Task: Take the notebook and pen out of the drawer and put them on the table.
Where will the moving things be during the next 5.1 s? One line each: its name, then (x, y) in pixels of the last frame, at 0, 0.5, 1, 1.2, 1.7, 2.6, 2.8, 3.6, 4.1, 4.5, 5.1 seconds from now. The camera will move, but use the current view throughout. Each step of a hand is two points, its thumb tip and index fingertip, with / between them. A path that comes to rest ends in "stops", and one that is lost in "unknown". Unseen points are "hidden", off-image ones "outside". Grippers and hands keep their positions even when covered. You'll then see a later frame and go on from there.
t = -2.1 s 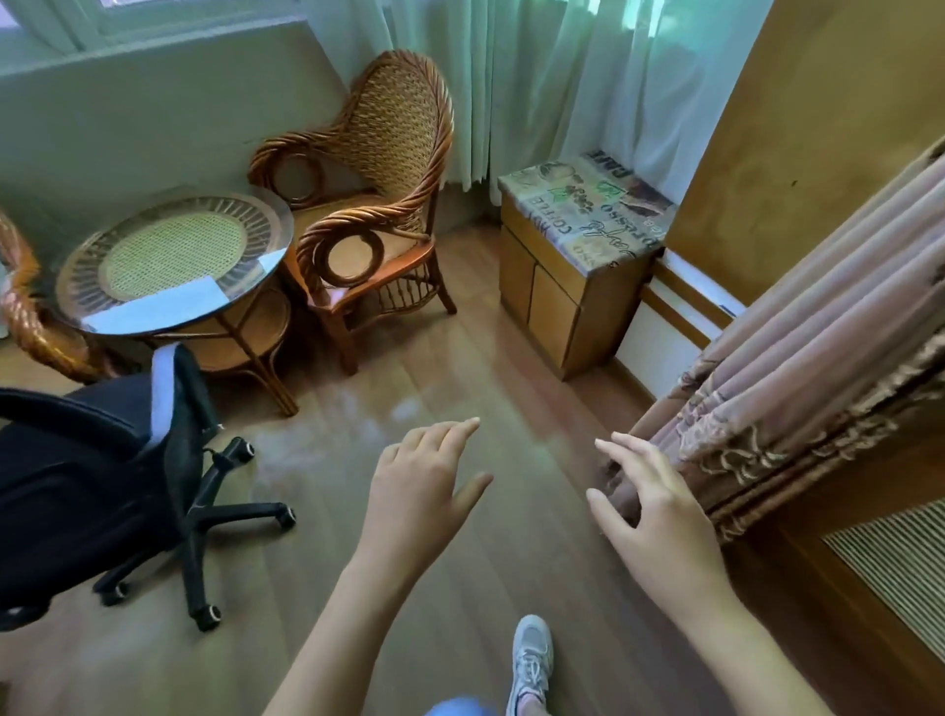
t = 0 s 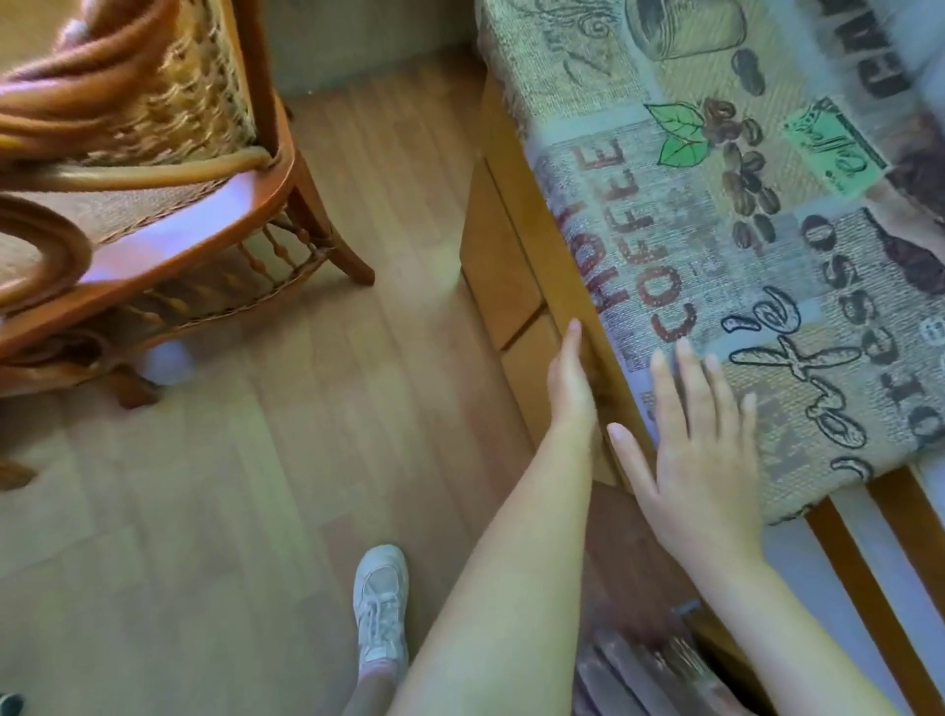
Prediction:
wooden drawer: (549, 281) (533, 301) (516, 322) (521, 329) (495, 337) (492, 358) stops
brown notebook with deer logo: hidden hidden (537, 265) (537, 265) (537, 265) (537, 265) (526, 281) (523, 305) (498, 295) (488, 293) (488, 304)
white pen: hidden hidden hidden hidden hidden (563, 287) (563, 287) (563, 287) (563, 287) (552, 314) (507, 314)

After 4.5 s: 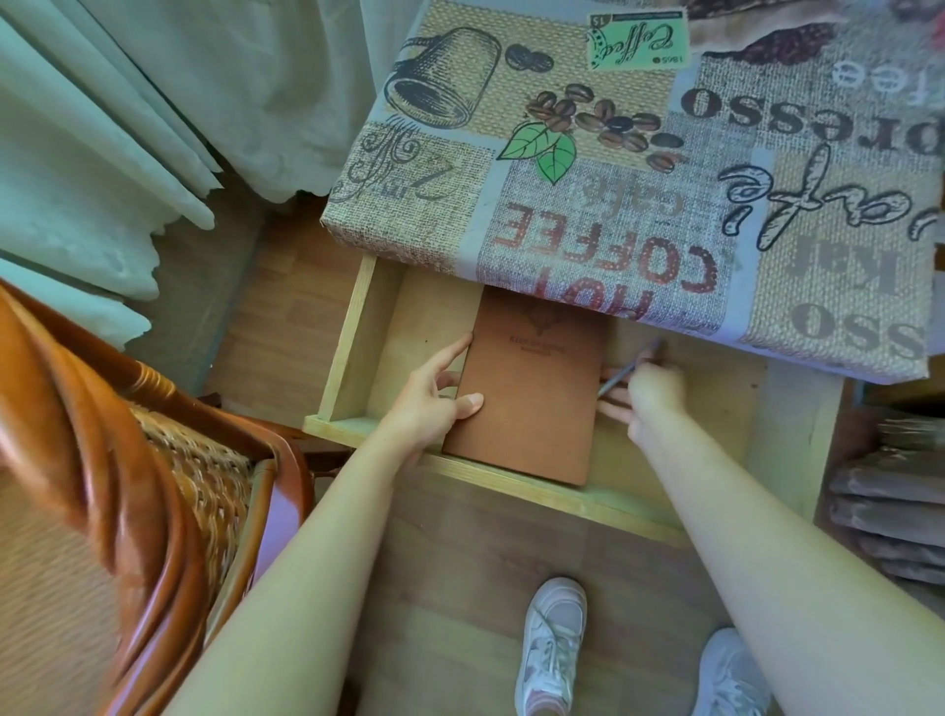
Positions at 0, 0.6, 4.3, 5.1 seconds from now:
brown notebook with deer logo: (530, 382) (533, 386) (663, 217) (679, 211)
white pen: (628, 369) (603, 407) (876, 144) (920, 119)
left hand: (480, 398)/(470, 332) (479, 397)/(472, 336) (530, 235)/(518, 281) (662, 204)/(614, 155)
right hand: (646, 349)/(625, 359) (612, 350)/(600, 356) (714, 215)/(798, 150) (758, 212)/(798, 174)

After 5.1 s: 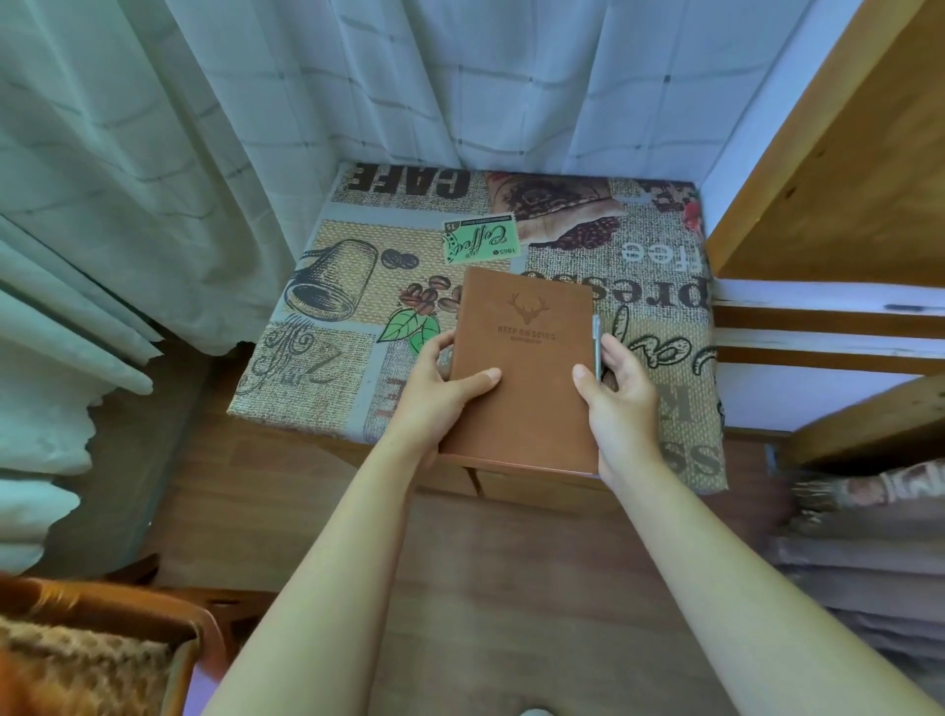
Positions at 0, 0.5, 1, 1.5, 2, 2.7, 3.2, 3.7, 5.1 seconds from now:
brown notebook with deer logo: (524, 369) (526, 377) (687, 471) hidden hidden hidden hidden hidden hidden
white pen: (596, 354) (605, 410) (896, 513) hidden hidden hidden hidden hidden hidden
left hand: (498, 375)/(464, 335) (496, 396)/(458, 341) (646, 535)/(547, 379) unknown
right hand: (577, 369)/(603, 335) (609, 384)/(622, 363) outside/(920, 448) unknown

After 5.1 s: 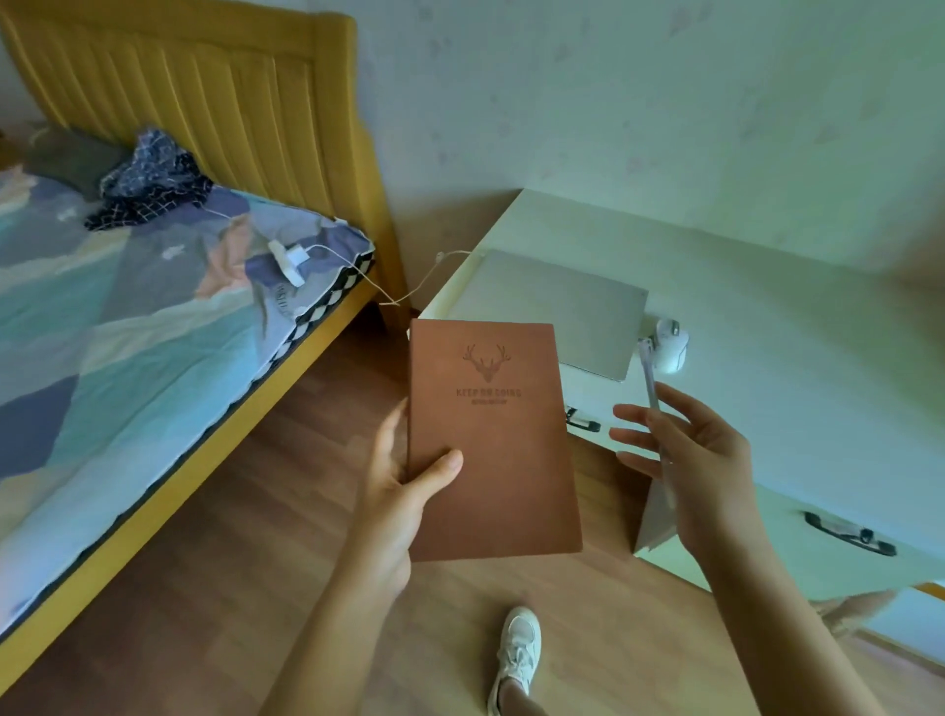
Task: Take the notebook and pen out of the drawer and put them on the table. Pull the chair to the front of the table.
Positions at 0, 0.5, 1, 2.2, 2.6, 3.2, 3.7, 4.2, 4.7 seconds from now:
brown notebook with deer logo: (492, 438) (641, 331) (741, 322) (747, 363) stops
white pen: (657, 421) (768, 345) (843, 332) (830, 380) (821, 385) stops
left hand: (459, 458)/(422, 399) (616, 338)/(593, 294) (721, 319)/(700, 292) (759, 374)/(733, 358) (749, 366)/(743, 345) (834, 334)/(841, 334) (932, 416)/(931, 424) outside outside
right hand: (652, 412)/(649, 382) (763, 327)/(767, 309) (839, 310)/(847, 303) (791, 386)/(826, 380) (810, 374)/(828, 376) (920, 375)/(920, 369) outside outside unknown

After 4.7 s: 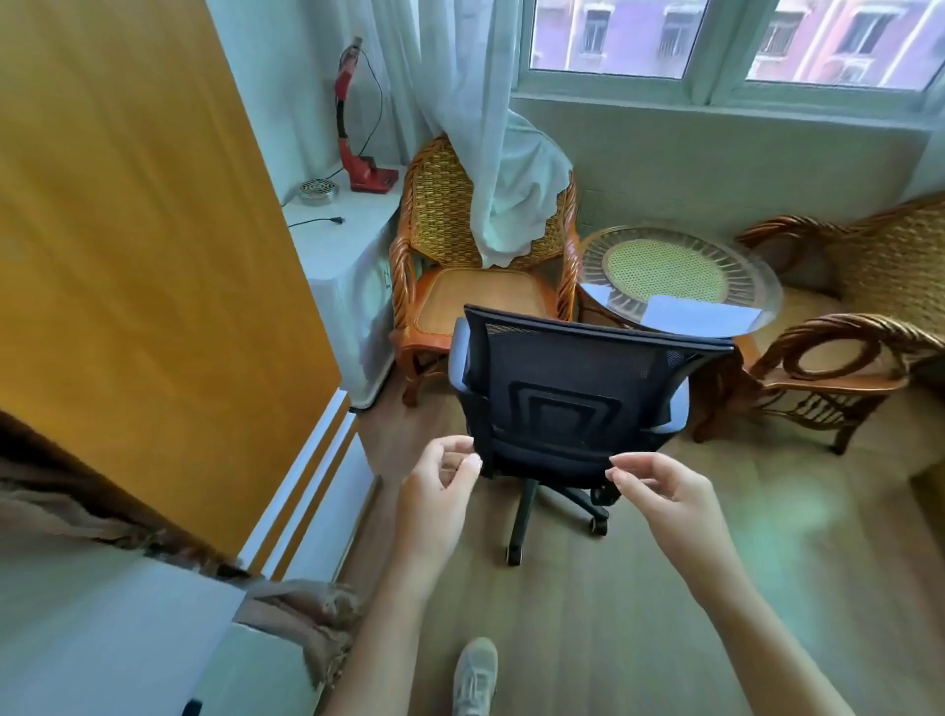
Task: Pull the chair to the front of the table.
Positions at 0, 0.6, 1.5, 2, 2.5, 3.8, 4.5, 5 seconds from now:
black office chair: (573, 406) (560, 403) (560, 478) (559, 551) (563, 713) outside outside outside
left hand: (474, 456)/(476, 443) (539, 318)/(535, 303) (529, 441)/(532, 428) (562, 597)/(561, 579) outside unknown
right hand: (615, 473)/(609, 466) (609, 337)/(617, 314) (637, 453)/(632, 438) (696, 589)/(686, 563) outside unknown

